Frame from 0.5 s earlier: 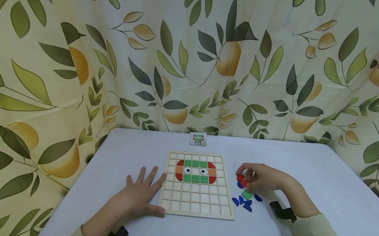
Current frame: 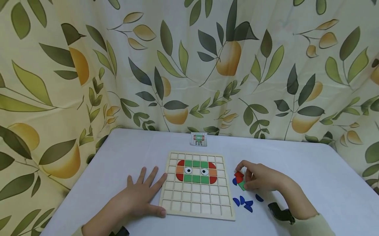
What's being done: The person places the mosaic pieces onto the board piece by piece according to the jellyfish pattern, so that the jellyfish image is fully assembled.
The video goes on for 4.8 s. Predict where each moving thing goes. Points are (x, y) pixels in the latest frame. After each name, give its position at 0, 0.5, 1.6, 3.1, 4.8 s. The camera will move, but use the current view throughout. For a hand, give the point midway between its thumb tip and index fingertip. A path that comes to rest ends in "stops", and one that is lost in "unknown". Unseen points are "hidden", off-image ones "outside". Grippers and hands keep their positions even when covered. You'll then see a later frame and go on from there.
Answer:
green square tile: (242, 186) (242, 186) (196, 185) (196, 188) (196, 188)
red quarter-circle tile: (239, 180) (238, 180) hidden (236, 178) (209, 182)
right hand: (246, 181) (245, 185) (203, 183) (244, 176) (216, 181)

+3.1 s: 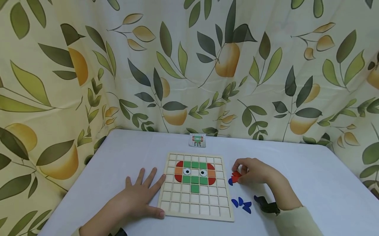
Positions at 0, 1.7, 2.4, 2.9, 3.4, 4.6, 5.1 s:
red quarter-circle tile: (235, 179) (208, 183) (202, 190) stops
red quarter-circle tile: (236, 174) (236, 174) (236, 174) (236, 174) hidden (235, 173) (220, 174)
right hand: (243, 177) (214, 182) (207, 190) (208, 194) (217, 186) (238, 175) (225, 174)

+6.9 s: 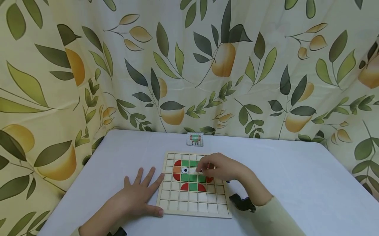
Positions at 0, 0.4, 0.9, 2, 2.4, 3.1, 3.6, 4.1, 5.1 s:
blue semicircle tile: (227, 179) (227, 179) (227, 178) (213, 184) (207, 186) (202, 194) stops
right hand: (207, 173) (233, 173) (233, 179) (234, 178) (215, 184) (208, 193) (207, 196) (220, 190) (249, 199)

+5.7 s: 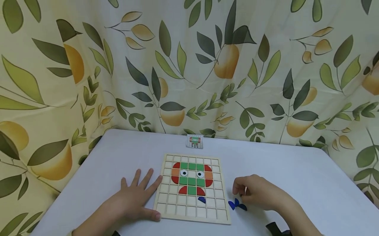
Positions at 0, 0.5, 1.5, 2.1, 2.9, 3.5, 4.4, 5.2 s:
blue semicircle tile: (242, 195) (214, 197) hidden hidden (203, 211) stops
blue semicircle tile: (255, 201) (255, 201) (255, 201) (255, 201) (255, 201) (255, 201) (233, 179) (234, 175)
blue semicircle tile: (237, 203) (237, 203) (237, 203) (237, 203) (237, 203) (237, 203) (231, 178) (229, 171)
blue semicircle tile: (232, 205) (232, 205) (232, 205) (232, 205) (232, 205) (232, 205) (228, 181) (226, 175)
right hand: (243, 196) (218, 197) (206, 208) (206, 212) (217, 206) (261, 196) (236, 183) (241, 176)

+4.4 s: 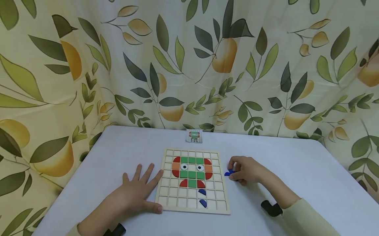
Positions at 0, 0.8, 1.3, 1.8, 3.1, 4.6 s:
blue semicircle tile: (232, 172) (233, 168) (226, 163) (211, 169) (190, 191) (190, 193)
right hand: (235, 175) (240, 169) (231, 162) (216, 169) (197, 188) (201, 187)

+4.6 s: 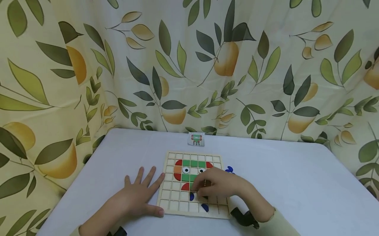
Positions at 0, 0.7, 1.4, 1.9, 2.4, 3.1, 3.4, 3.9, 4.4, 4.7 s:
blue semicircle tile: (230, 168) (231, 172) (230, 168) (215, 169) (197, 186) (192, 207) stops
right hand: (203, 191) (237, 175) (235, 169) (220, 172) (203, 188) (197, 204) (196, 206) (195, 208) (199, 200) (218, 178)

